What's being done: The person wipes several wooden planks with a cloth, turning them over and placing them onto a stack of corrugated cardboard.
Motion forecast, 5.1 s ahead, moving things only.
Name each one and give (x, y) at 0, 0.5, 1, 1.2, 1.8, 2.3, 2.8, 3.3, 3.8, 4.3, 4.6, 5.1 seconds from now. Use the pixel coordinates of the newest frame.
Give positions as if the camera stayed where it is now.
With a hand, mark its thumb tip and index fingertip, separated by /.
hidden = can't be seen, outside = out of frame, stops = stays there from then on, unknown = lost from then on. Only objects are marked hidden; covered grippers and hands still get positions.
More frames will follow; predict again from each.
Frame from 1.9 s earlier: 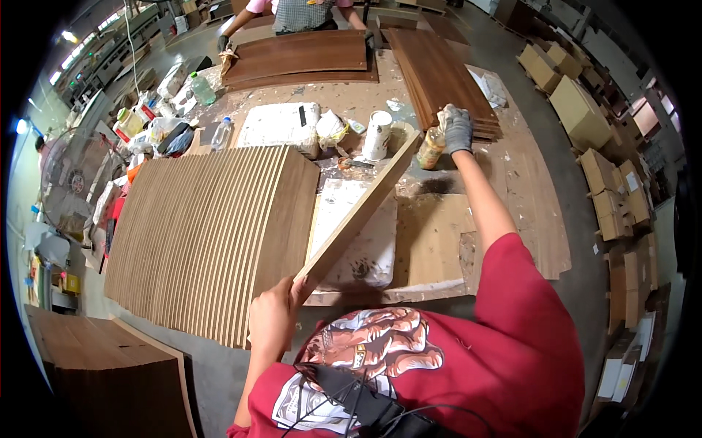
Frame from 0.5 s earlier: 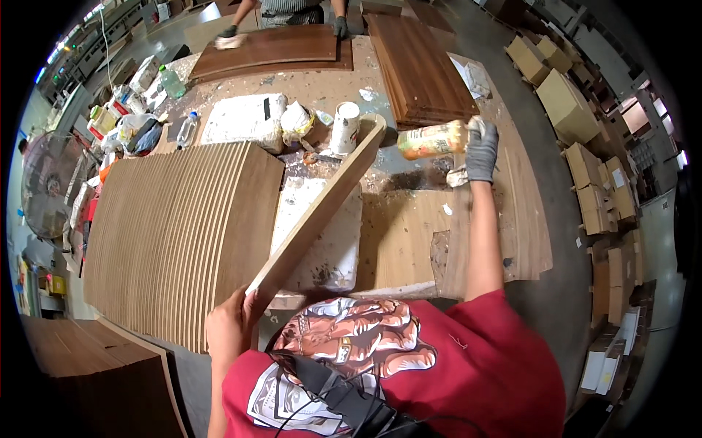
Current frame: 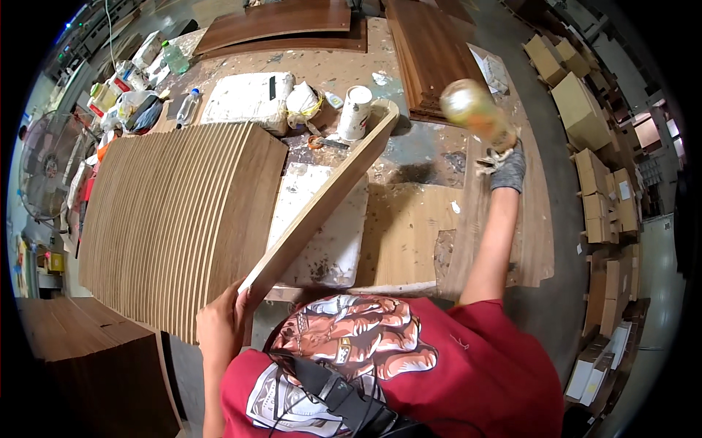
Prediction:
stained white cloth: (493, 161) (421, 116) (302, 194) (351, 151) (390, 118) (384, 114) (274, 201) (350, 207) (380, 300) (459, 298) (465, 250) (475, 247)
plastic bottle with orange cap: (476, 112) (408, 141) (419, 134) stops
light brown wooden plank: (320, 203) (308, 220) (303, 228) (315, 224) (322, 224) (312, 216) (280, 214) (292, 192) (353, 234) (455, 233) (465, 223) (464, 241)
left hand: (244, 292)/(240, 282) (255, 303)/(245, 281) (253, 301)/(251, 282) (261, 305)/(257, 286) (263, 304)/(261, 285) (257, 306)/(252, 293) (230, 273)/(238, 283) (214, 271)/(224, 279) (264, 280)/(269, 274) (413, 260)/(407, 257) (447, 258)/(440, 254) (440, 328)/(465, 294)
right hand: (515, 128)/(506, 125) (420, 111)/(423, 104) (315, 215)/(303, 197) (350, 168)/(344, 153) (388, 119)/(379, 117) (385, 108)/(378, 106) (280, 223)/(278, 193) (360, 176)/(361, 188) (407, 293)/(391, 279) (474, 294)/(471, 282) (479, 241)/(474, 236) (479, 239)/(476, 236)

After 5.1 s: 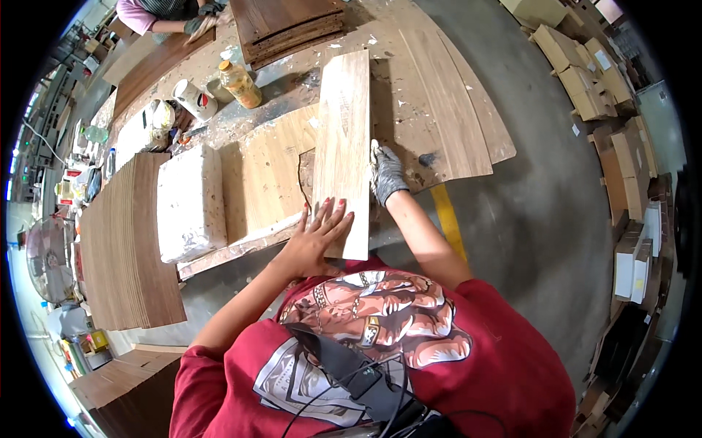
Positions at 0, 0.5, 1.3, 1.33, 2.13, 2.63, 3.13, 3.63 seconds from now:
stained white cloth: (374, 155) (392, 110) (384, 230) (379, 225) (196, 204) (199, 212) (209, 200) (131, 199)
light brown wooden plank: (344, 153) (346, 136) (338, 122) stops
light brown wooden plank: (151, 246) (151, 246) (151, 246) (151, 246) (146, 250) (152, 229) (130, 247) (140, 230)
left hand: (342, 264)/(351, 213) (340, 225)/(351, 191) (322, 230)/(324, 195) (312, 234)/(312, 202) (167, 308)/(142, 295) (170, 289)/(161, 284) (136, 315)/(137, 316) (132, 292)/(130, 282)
right hand: (374, 144)/(370, 142) (387, 110)/(385, 100) (383, 232)/(378, 222) (380, 225)/(376, 214) (199, 207)/(188, 186) (204, 220)/(193, 205) (210, 196)/(201, 183) (133, 203)/(126, 186)

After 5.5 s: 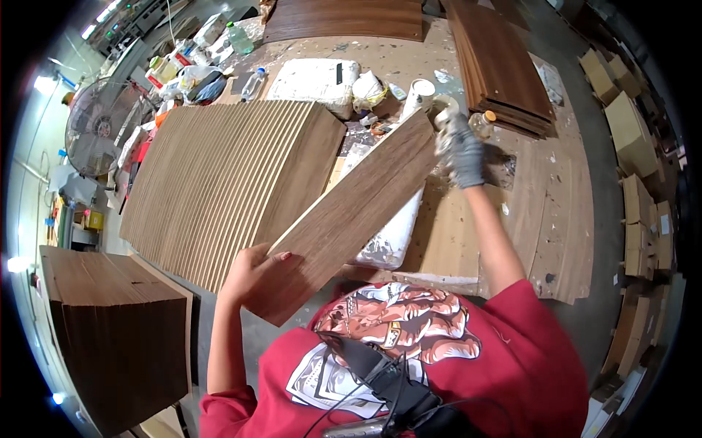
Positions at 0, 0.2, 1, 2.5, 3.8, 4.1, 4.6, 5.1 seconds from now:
stained white cloth: (444, 131) (350, 195) (462, 191) (471, 313) (531, 262) (477, 263) (394, 253) (281, 262)
light brown wooden plank: (346, 214) (336, 227) (351, 245) (503, 248) (530, 236) (527, 226) stops
light brown wooden plank: (302, 175) (302, 175) (302, 175) (302, 175) (302, 175) (302, 175) (298, 207) (324, 191)
left hand: (285, 255)/(279, 259) (286, 247)/(288, 259) (313, 304)/(325, 273) (450, 305)/(462, 256) (486, 288)/(490, 264) (274, 274)/(245, 259) (266, 286)/(247, 263) (287, 294)/(277, 273)
right hand: (451, 125)/(445, 118) (357, 205)/(348, 191) (470, 178)/(467, 164) (478, 307)/(474, 295) (540, 257)/(541, 244) (487, 250)/(486, 237) (396, 233)/(393, 221) (290, 267)/(283, 256)

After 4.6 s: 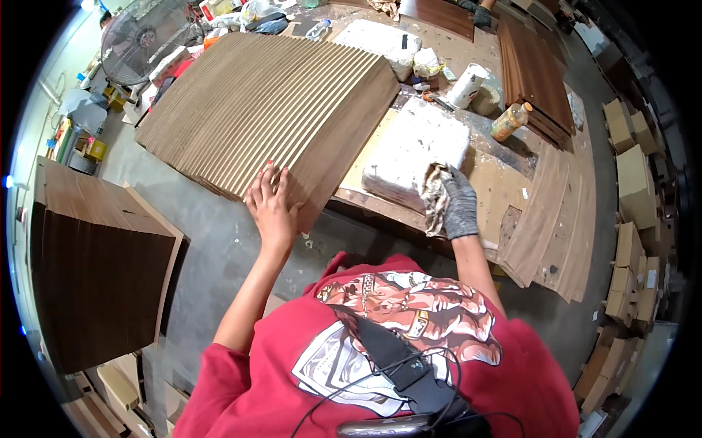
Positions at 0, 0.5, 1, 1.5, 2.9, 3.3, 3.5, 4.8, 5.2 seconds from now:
stained white cloth: (434, 195) (326, 176) (417, 79) (366, 155) (539, 204) (534, 241) (550, 223) (540, 225) (557, 217)
light brown wooden plank: (340, 142) (366, 131) (368, 152) (374, 145) (531, 181) (544, 210) (539, 208) (535, 212) (539, 215)
left hand: (295, 206)/(285, 172) (320, 214)/(315, 189) (331, 227)/(327, 202) (341, 222)/(331, 195) (437, 250)/(480, 221) (507, 260)/(517, 205) (521, 260)/(522, 210) (523, 255)/(512, 211) (477, 259)/(476, 246)
right hand: (441, 174)/(439, 165) (334, 183)/(330, 170) (416, 73)/(416, 73) (371, 158)/(372, 157) (520, 192)/(533, 186) (549, 217)/(548, 211) (554, 211)/(551, 210) (538, 227)/(544, 219) (554, 218)/(557, 206)

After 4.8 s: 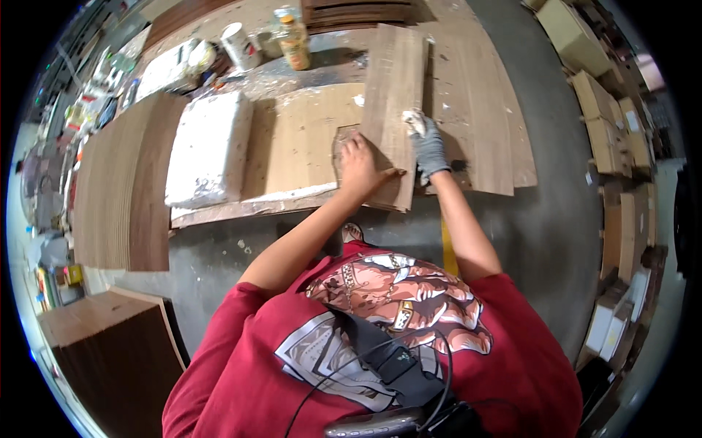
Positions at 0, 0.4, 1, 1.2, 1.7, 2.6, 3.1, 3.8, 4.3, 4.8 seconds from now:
stained white cloth: (414, 124) (411, 104) (131, 188) (124, 247) (133, 174) (184, 84) (135, 149) (163, 108) (176, 85) (239, 86)
light brown wooden plank: (391, 113) (351, 114) stops
light brown wooden plank: (151, 181) (151, 181) (151, 181) (151, 181) (151, 181) (151, 181) (151, 181) (160, 191) (172, 174) (136, 200)
left hand: (399, 172)/(352, 131) (300, 219)/(299, 204) (189, 306)/(188, 298) (172, 330)/(172, 324) (151, 333)/(150, 327) (156, 269)/(125, 258) (173, 273)/(148, 258) (152, 271)/(131, 262) (144, 260)/(142, 257) (146, 258)/(146, 256)
right hand: (411, 127)/(416, 113) (405, 108)/(406, 90) (136, 193)/(129, 187) (130, 252)/(119, 244) (138, 179)/(130, 176) (174, 81)/(170, 79) (139, 147)/(131, 147) (157, 115)/(161, 109) (174, 86)/(170, 83) (239, 103)/(231, 94)

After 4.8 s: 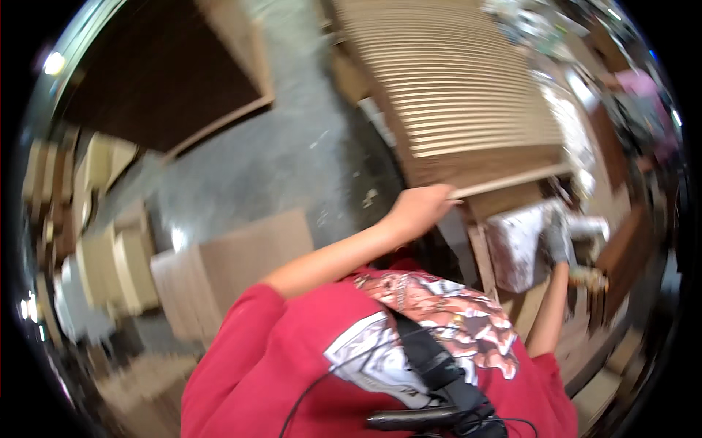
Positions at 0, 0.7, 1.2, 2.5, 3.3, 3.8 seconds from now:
stained white cloth: (552, 217) (557, 211) (591, 256) (607, 287) (589, 271) (583, 222)
plastic bottle with orange cap: (589, 279) (589, 279) (575, 262) (587, 279) (575, 270) (581, 272)
light brown wooden plank: (510, 188) (494, 171) (488, 164) (491, 169) (490, 171) (486, 177)
left hand: (451, 203)/(444, 194) (429, 192)/(428, 186) (422, 188)/(421, 183) (427, 190)/(425, 184) (425, 197)/(426, 186) (418, 199)/(423, 186)
right hand: (538, 218)/(543, 205) (557, 217)/(560, 206) (593, 257)/(599, 254) (609, 281)/(612, 281) (592, 266)/(595, 267) (592, 217)/(588, 209)

